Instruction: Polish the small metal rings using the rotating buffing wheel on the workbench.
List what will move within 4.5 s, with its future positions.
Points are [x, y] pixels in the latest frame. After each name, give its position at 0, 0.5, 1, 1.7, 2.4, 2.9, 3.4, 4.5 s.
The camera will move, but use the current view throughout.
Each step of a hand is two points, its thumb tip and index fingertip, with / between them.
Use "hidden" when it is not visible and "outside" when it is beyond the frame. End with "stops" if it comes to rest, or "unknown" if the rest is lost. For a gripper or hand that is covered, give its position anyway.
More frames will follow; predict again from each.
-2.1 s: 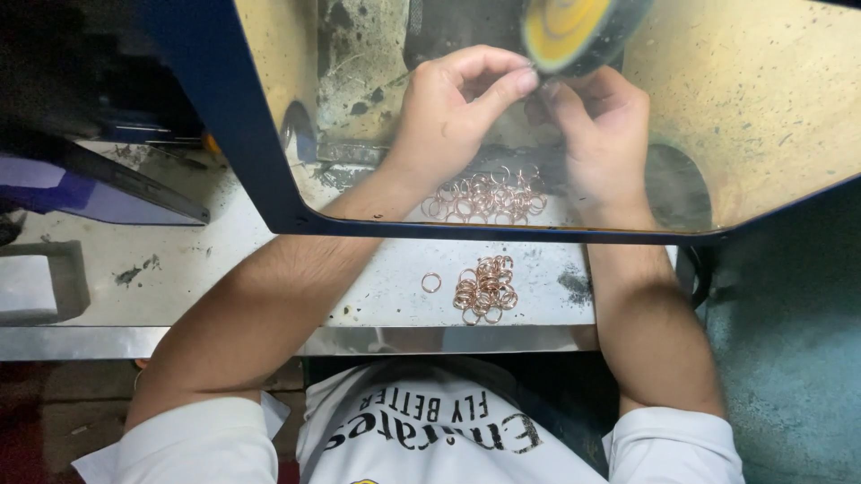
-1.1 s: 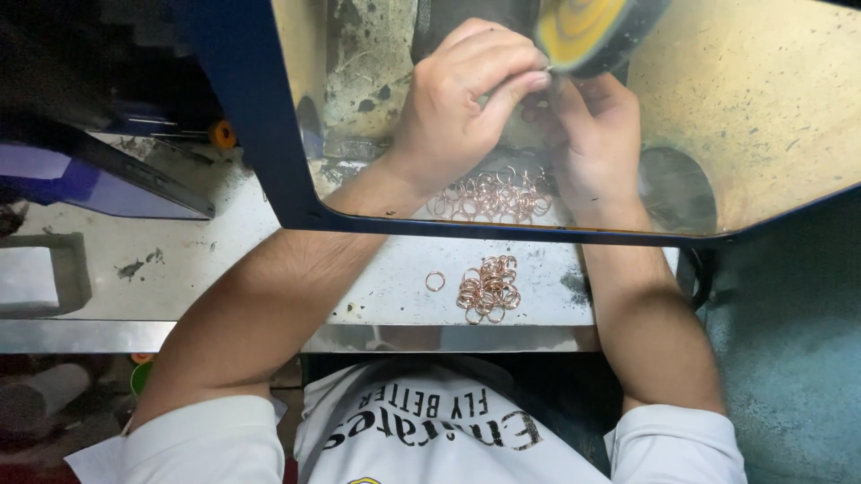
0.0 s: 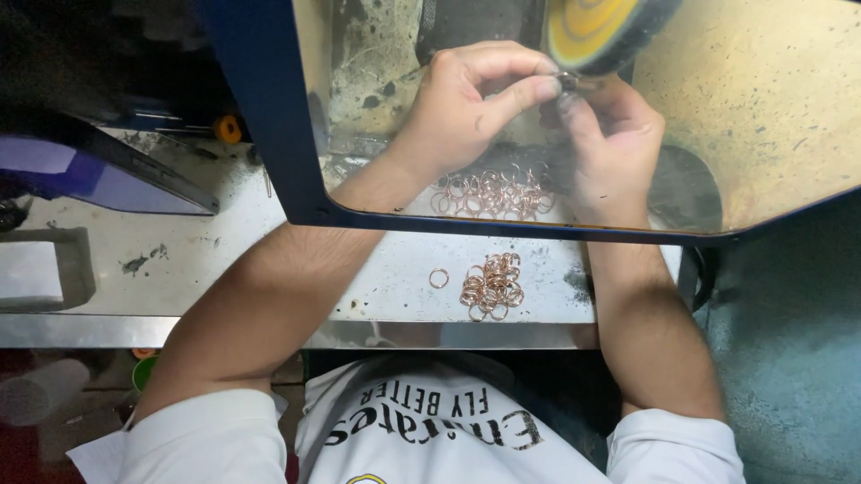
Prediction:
small copper-colored ring: [566, 79] [560, 62] [572, 74] [579, 108] [565, 105] [551, 78] [549, 99] [563, 84]
left hand: [556, 85]/[560, 79] [553, 70]/[554, 59] [569, 80]/[558, 81] [568, 115]/[571, 104] [560, 111]/[551, 102] [553, 82]/[540, 77] [541, 92]/[538, 97] [553, 98]/[554, 80]
right hand: [563, 92]/[567, 86] [560, 76]/[560, 76] [570, 86]/[565, 86] [576, 114]/[582, 101] [568, 104]/[568, 100] [546, 85]/[536, 88] [545, 109]/[557, 104] [561, 90]/[570, 91]

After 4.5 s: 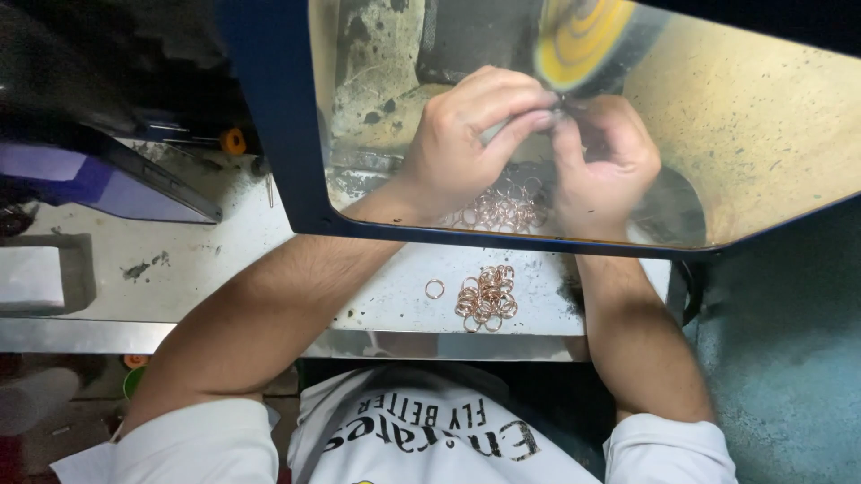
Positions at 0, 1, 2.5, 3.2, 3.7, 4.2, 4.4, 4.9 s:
left hand: [551, 116]/[551, 100] [552, 121]/[562, 106] stops

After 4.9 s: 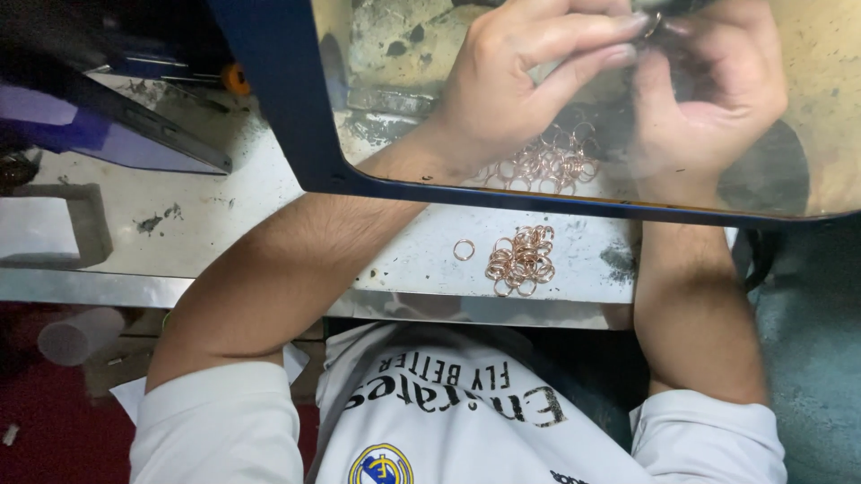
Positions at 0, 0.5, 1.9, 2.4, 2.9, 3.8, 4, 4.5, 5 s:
small copper-colored ring: [463, 250] [463, 250] [463, 250] [456, 254] [608, 81] [607, 86] [600, 88] [602, 83] [592, 96]
right hand: [645, 34]/[659, 31] [642, 35]/[653, 29] [555, 131]/[544, 138] [457, 246]/[475, 244] [598, 78]/[635, 65] [608, 88]/[652, 53] [604, 90]/[647, 55] [594, 91]/[612, 71] [593, 99]/[613, 87]

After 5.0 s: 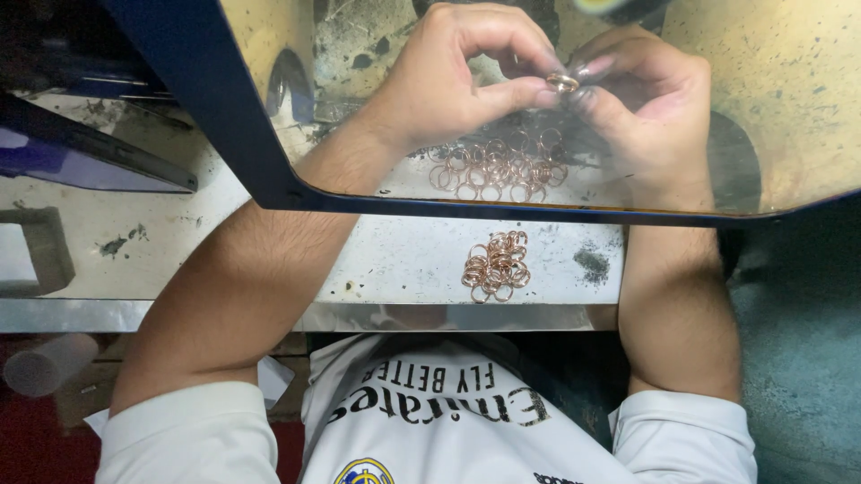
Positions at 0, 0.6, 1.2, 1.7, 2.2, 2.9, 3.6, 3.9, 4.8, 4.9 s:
small copper-colored ring: [562, 83] [567, 82] [575, 86] [580, 53] [567, 8] [570, 15] [589, 63] [586, 34] [581, 37] [577, 29]
left hand: [565, 97]/[558, 81] [569, 89]/[560, 75] [573, 90]/[563, 78] [571, 59]/[566, 47] [554, 21]/[568, 4] [563, 28]/[571, 35] [578, 63]/[579, 59] [572, 50]/[571, 35] [567, 40]/[562, 37] [562, 27]/[560, 28]
right hand: [565, 90]/[583, 77] [586, 101]/[585, 69] [600, 78]/[590, 74] [577, 51]/[585, 37] [573, 20]/[571, 14] [578, 29]/[583, 44] [582, 65]/[604, 57] [585, 45]/[582, 42] [580, 45]/[572, 44] [575, 32]/[570, 29]

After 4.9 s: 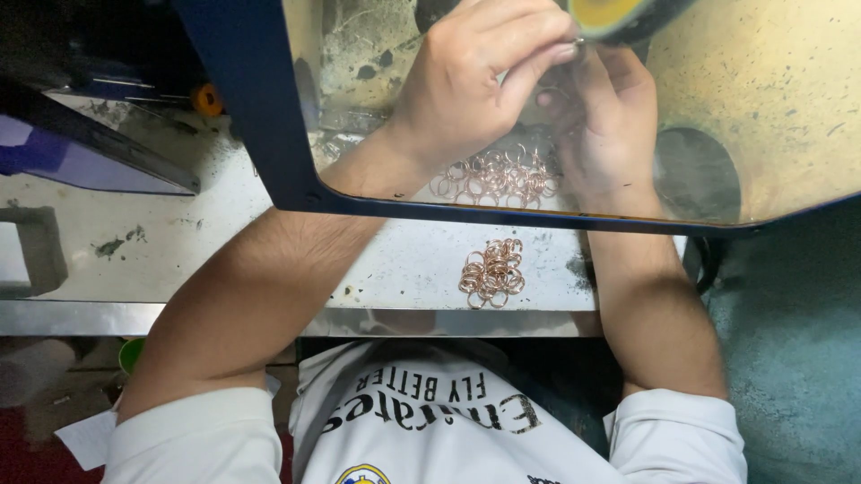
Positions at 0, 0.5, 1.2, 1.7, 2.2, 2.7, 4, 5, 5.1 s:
small copper-colored ring: [580, 44] [567, 32] [573, 40] [590, 83] [592, 82] [570, 73] [589, 60] stops
left hand: [569, 41]/[567, 43] [557, 35]/[563, 34] [568, 42]/[578, 37] [582, 70]/[585, 65] [581, 86]/[582, 76] [564, 66]/[570, 68] [574, 68]/[583, 56] stops
right hand: [576, 47]/[570, 46] [567, 47]/[558, 38] [579, 54]/[581, 66] [582, 89]/[597, 85] [587, 82]/[597, 78] [561, 80]/[577, 79] [581, 65]/[597, 63] [590, 67]/[598, 60] [590, 66]/[597, 63]

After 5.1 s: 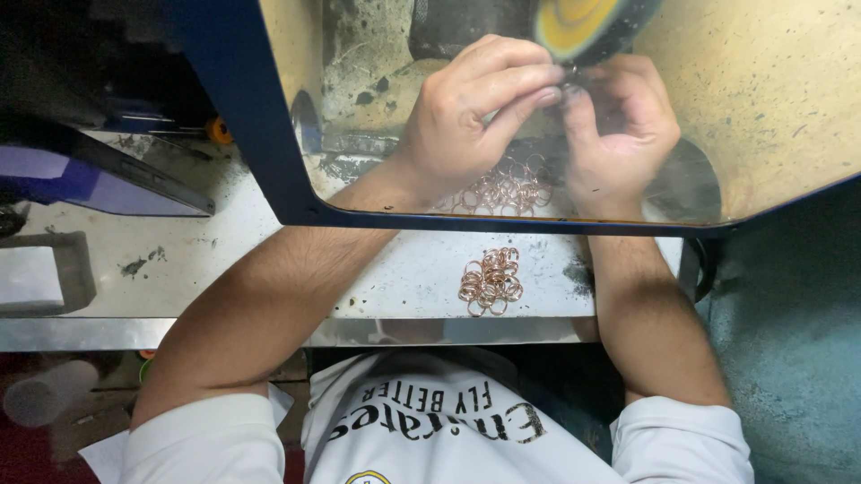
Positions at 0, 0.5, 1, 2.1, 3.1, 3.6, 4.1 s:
small copper-colored ring: [569, 74] [574, 71] [577, 75] [573, 74] [573, 76] [576, 68] [588, 77]

